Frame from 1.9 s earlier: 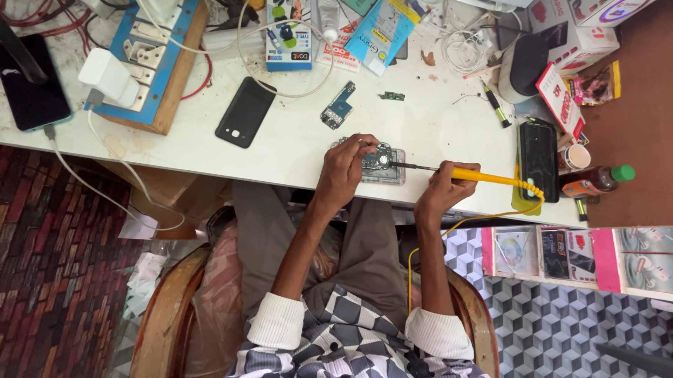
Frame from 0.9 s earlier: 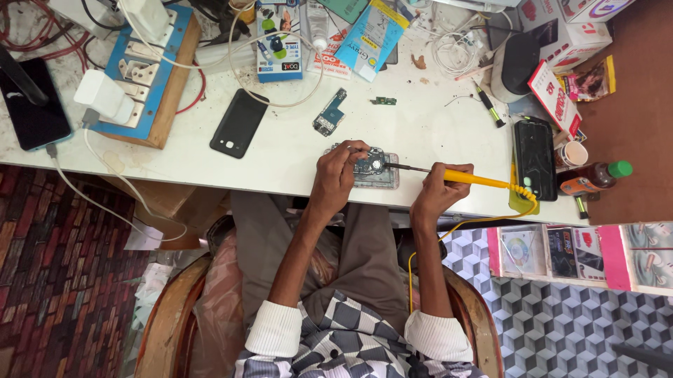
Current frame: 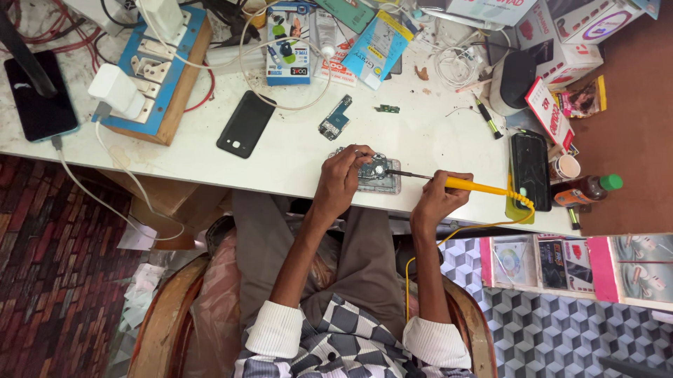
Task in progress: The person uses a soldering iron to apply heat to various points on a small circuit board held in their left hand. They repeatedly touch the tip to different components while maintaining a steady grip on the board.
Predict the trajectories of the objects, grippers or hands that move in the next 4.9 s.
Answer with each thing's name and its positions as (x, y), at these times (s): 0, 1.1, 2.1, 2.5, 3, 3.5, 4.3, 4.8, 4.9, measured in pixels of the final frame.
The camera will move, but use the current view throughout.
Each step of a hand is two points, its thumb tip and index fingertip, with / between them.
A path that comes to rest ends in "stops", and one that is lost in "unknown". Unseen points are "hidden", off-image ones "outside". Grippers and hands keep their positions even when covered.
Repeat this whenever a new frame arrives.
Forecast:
thin metal tweezers: (364, 154) (362, 156) (363, 156) (363, 155) (356, 154) (352, 147) (344, 135) hidden hidden
left hand: (356, 158)/(369, 153) (361, 158)/(368, 156) (363, 157)/(370, 152) (368, 158)/(369, 155) (362, 157)/(368, 157) (368, 136)/(370, 136) (347, 144)/(355, 153) (379, 195)/(364, 150) (383, 193)/(370, 155)
right hand: (443, 168)/(447, 176) (439, 169)/(447, 178) (434, 171)/(442, 179) (453, 168)/(452, 173) (461, 173)/(456, 170) (453, 173)/(457, 165) (456, 172)/(457, 171) stops

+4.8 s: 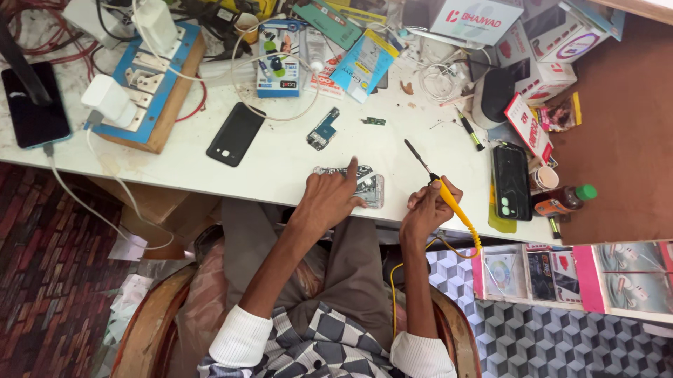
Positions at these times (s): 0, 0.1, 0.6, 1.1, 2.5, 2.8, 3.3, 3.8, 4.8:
yellow soldering iron: (447, 195) (446, 195) (445, 194) (443, 187) (453, 185) (447, 187) (436, 183) (435, 177) (414, 174)
opened phone with exposed circuit board: (357, 188) (360, 186) (357, 173) (359, 179) (352, 170) (352, 174) (356, 171) stops
thin metal tweezers: hidden hidden hidden hidden (322, 129) (325, 133) (339, 147) stops
left hand: (366, 204)/(351, 160) (369, 202)/(356, 166) (366, 168)/(353, 165) (329, 160)/(345, 156) (330, 141)/(344, 136) (331, 139)/(344, 139) (342, 149)/(351, 151) (341, 151)/(348, 159) (342, 150)/(345, 158)
right hand: (439, 182)/(441, 181) (438, 181)/(440, 180) (439, 181)/(441, 179) (437, 172)/(432, 179) (451, 172)/(439, 177) (436, 172)/(429, 179) (423, 172)/(418, 171) (420, 163)/(416, 168) (393, 163)/(398, 167)

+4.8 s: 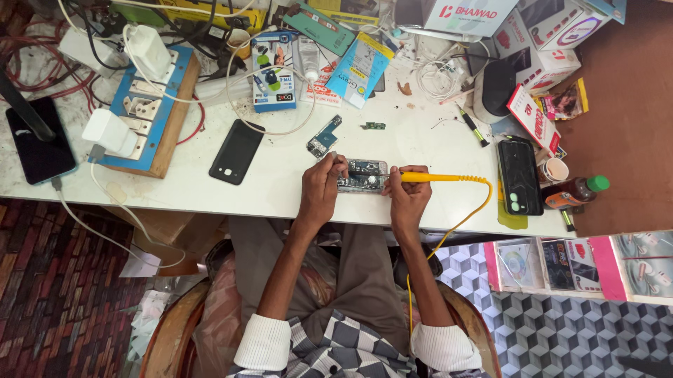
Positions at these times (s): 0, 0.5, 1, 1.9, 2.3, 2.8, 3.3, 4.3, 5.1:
yellow soldering iron: (417, 176) (417, 177) (417, 177) (417, 178) (418, 178) (419, 180) (451, 189) (444, 196) (442, 198)
right hand: (395, 168)/(400, 170) (395, 169)/(401, 171) (394, 169)/(399, 171) (394, 172)/(400, 171) (395, 172)/(402, 171) (396, 173)/(403, 172) (432, 178)/(436, 178) (422, 185)/(430, 188) (422, 187)/(429, 190)

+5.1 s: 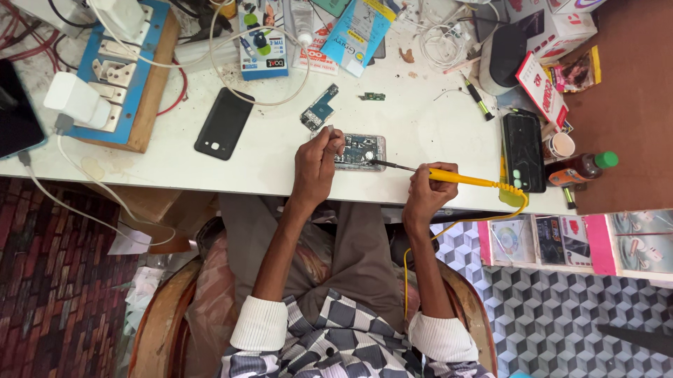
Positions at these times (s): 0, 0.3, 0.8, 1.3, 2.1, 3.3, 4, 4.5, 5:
yellow soldering iron: (444, 175) (445, 175) (445, 177) (444, 175) (447, 175) (440, 169) (436, 170) (442, 171) (454, 159)
right hand: (423, 164)/(431, 167) (424, 163)/(431, 166) (424, 164)/(432, 169) (423, 163)/(430, 168) (429, 160)/(434, 165) (421, 156)/(426, 158) (416, 157)/(418, 158) (421, 159)/(427, 161) (442, 141)/(435, 152)

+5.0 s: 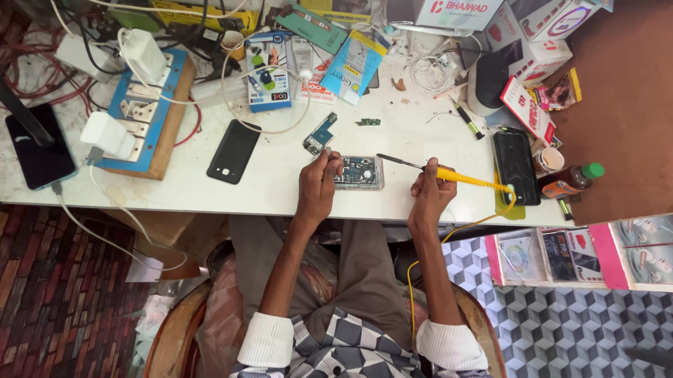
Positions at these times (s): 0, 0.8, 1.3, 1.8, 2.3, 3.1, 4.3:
yellow soldering iron: (447, 174) (429, 175) (427, 173) (425, 175) (419, 155) (440, 173) (432, 177)
right hand: (434, 159)/(429, 169) (405, 165)/(416, 166) (404, 164)/(415, 166) (400, 164)/(414, 168) (390, 151)/(405, 157) (418, 162)/(428, 166) (407, 169)/(420, 174)

